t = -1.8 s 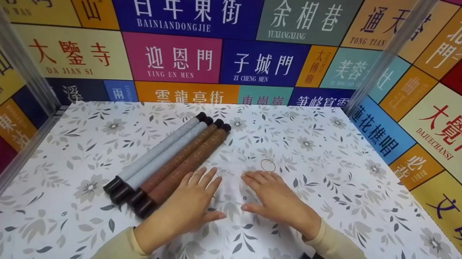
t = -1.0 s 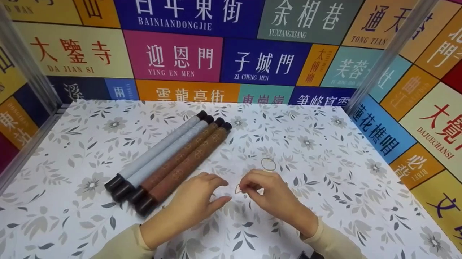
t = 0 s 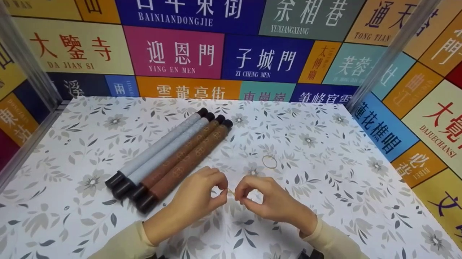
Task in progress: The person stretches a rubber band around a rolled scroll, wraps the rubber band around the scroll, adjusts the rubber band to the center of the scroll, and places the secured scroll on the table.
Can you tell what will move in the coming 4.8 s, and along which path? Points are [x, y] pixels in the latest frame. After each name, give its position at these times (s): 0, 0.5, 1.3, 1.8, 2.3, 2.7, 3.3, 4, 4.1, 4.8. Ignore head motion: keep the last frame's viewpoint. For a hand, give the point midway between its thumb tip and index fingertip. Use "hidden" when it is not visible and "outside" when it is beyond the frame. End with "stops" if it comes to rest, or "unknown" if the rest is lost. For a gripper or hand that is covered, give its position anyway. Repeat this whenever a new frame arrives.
yellow rubber band: [231, 193] [234, 196] [236, 201] [240, 199] [244, 197] [247, 196] [246, 198] [247, 196] [247, 196] [250, 201]
left hand: [228, 188] [230, 189] [238, 193] [240, 209] [248, 231] [242, 223] [231, 206] [216, 171] [207, 163] [192, 160]
right hand: [244, 194] [252, 193] [240, 203] [239, 194] [247, 182] [248, 194] [245, 198] [247, 194] [248, 194] [245, 198]

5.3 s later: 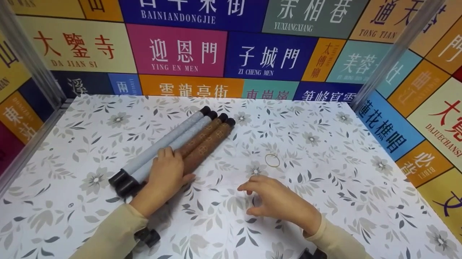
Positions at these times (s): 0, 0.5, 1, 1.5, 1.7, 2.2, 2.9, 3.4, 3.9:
brown rolled scroll: [188, 160] [189, 160] [191, 163] [194, 168] stops
yellow rubber band: [253, 200] [253, 201] [252, 201] [252, 201] [253, 201] [253, 199] [253, 188] [257, 161] [264, 148]
left hand: [191, 162] [190, 165] [192, 168] [194, 173] [197, 171] [205, 166] [204, 168] [208, 167] [207, 165]
right hand: [248, 197] [247, 198] [246, 199] [246, 199] [247, 199] [247, 197] [245, 179] [256, 158] [261, 146]

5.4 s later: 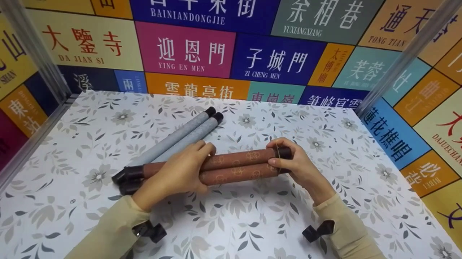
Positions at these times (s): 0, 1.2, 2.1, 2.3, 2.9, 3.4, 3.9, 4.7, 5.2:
brown rolled scroll: [207, 170] [205, 159] [205, 156] [207, 158] [206, 157] [204, 156] [202, 155] [206, 155] [212, 159]
yellow rubber band: [278, 156] [261, 141] [254, 139] [258, 140] [261, 128] [260, 125] [259, 123] [262, 126] [273, 137]
left hand: [215, 170] [211, 158] [212, 156] [213, 158] [212, 157] [212, 156] [211, 154] [213, 155] [215, 155]
right hand: [273, 151] [266, 156] [260, 161] [256, 167] [276, 141] [285, 132] [284, 131] [277, 136] [282, 138]

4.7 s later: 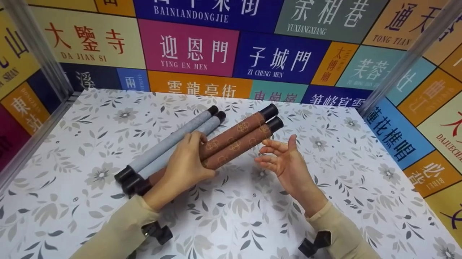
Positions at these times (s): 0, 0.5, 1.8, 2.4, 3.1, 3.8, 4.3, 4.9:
brown rolled scroll: [209, 154] [215, 158] [210, 165] [208, 167] stops
yellow rubber band: [266, 125] [276, 136] [277, 157] [276, 163] [276, 168] stops
left hand: [216, 153] [218, 154] [220, 166] stops
right hand: [281, 136] [285, 137] [288, 141] [284, 146] [280, 155] [284, 155] [278, 160] [276, 158]

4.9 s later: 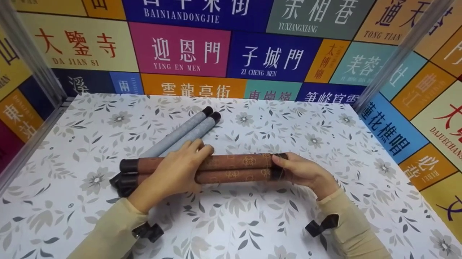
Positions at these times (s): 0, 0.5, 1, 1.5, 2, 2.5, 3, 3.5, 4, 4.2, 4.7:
brown rolled scroll: [204, 169] [205, 169] [206, 169] [207, 170] [207, 171] [207, 171] [209, 172] [214, 170] [215, 171] [216, 171] [220, 173]
yellow rubber band: [272, 167] [272, 164] [273, 163] [273, 161] [273, 161] [275, 155] [277, 150] [276, 136] [275, 132] [273, 130] [274, 126]
left hand: [214, 168] [213, 169] [213, 168] [212, 169] [212, 170] [212, 170] [217, 170] [219, 167] [221, 168] [221, 169] [226, 171]
right hand: [270, 157] [268, 152] [270, 153] [273, 155] [274, 156] [276, 152] [281, 141] [282, 140] [281, 138] [279, 136] [283, 128]

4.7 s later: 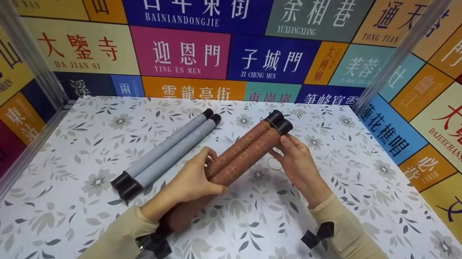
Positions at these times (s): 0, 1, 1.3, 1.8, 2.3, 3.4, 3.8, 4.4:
brown rolled scroll: [220, 174] [233, 184] [243, 186] [244, 187] [246, 189] [245, 188] [244, 187] [248, 188]
yellow rubber band: [274, 127] [274, 122] [264, 119] [257, 121] [254, 122] [254, 122] [248, 122] [253, 124]
left hand: [226, 172] [243, 180] [248, 181] [252, 181] stops
right hand: [283, 130] [268, 137] [267, 137] [265, 139] [278, 123] [265, 117] [256, 121] [266, 128]

